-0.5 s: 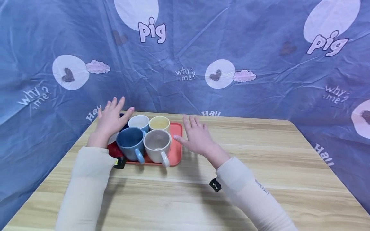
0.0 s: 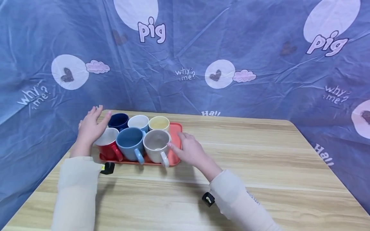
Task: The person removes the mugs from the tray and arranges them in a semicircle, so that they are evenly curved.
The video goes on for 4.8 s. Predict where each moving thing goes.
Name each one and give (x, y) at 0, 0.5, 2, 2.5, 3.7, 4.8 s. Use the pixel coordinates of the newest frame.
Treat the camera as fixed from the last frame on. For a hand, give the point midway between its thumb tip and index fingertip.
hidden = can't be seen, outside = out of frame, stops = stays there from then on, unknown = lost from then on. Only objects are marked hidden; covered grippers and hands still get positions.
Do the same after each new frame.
gray mug: (157, 145) (157, 145) (154, 144) (153, 144) (153, 144) (164, 144)
left hand: (106, 109) (90, 118) (98, 146) stops
right hand: (176, 138) (171, 151) (163, 157) (162, 157) (164, 156) (183, 156)

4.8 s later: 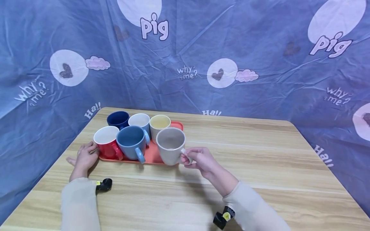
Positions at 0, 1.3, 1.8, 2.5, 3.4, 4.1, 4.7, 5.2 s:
gray mug: (171, 145) (222, 127) (225, 125) (226, 124) (227, 123) (229, 123) stops
right hand: (186, 156) (239, 136) (241, 133) (241, 131) (246, 128) (249, 123) (249, 119) (251, 113)

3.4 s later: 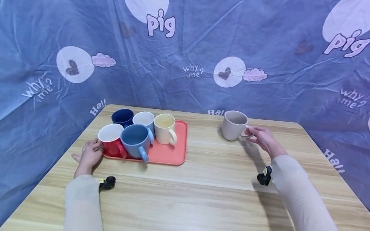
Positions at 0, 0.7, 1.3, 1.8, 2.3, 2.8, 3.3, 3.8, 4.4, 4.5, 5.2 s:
right hand: (253, 129) (256, 124) (257, 120) (259, 114) (265, 105) (254, 94) (229, 88) (198, 100) (174, 119) (170, 123) (151, 147)

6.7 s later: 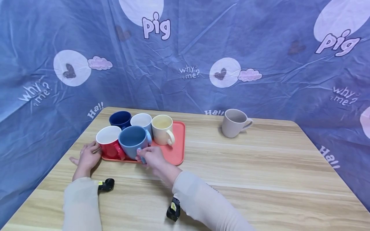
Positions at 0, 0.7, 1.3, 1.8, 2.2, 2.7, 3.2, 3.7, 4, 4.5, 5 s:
large teal-blue mug: (133, 142) (133, 141) (135, 140) (153, 132) (173, 126) (197, 127) (218, 132) (241, 136) (252, 138) (259, 139) (257, 135)
right hand: (138, 153) (142, 151) (148, 151) (166, 143) (186, 138) (210, 138) (231, 142) (254, 148) (266, 149) (270, 146) (268, 142)

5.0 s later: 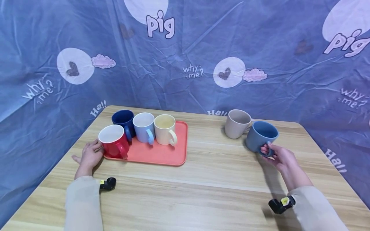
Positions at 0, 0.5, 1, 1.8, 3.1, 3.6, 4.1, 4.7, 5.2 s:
large teal-blue mug: (261, 137) (260, 134) (259, 132) stops
right hand: (273, 144) (271, 141) (272, 139) (276, 139) (280, 129) (280, 127) (284, 118) (248, 102) (208, 110)

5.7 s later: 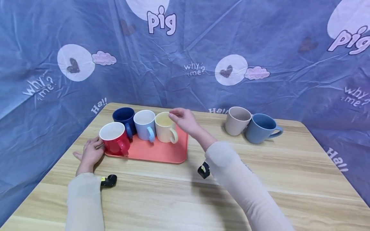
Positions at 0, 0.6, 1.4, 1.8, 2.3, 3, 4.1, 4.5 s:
red mug with white interior: (114, 138) (114, 138) (114, 138) (114, 137) (116, 139) (114, 141) (154, 129) (176, 126)
right hand: (172, 114) (136, 132) (124, 146) (122, 148) (125, 146) (128, 148) (172, 139) (196, 137)

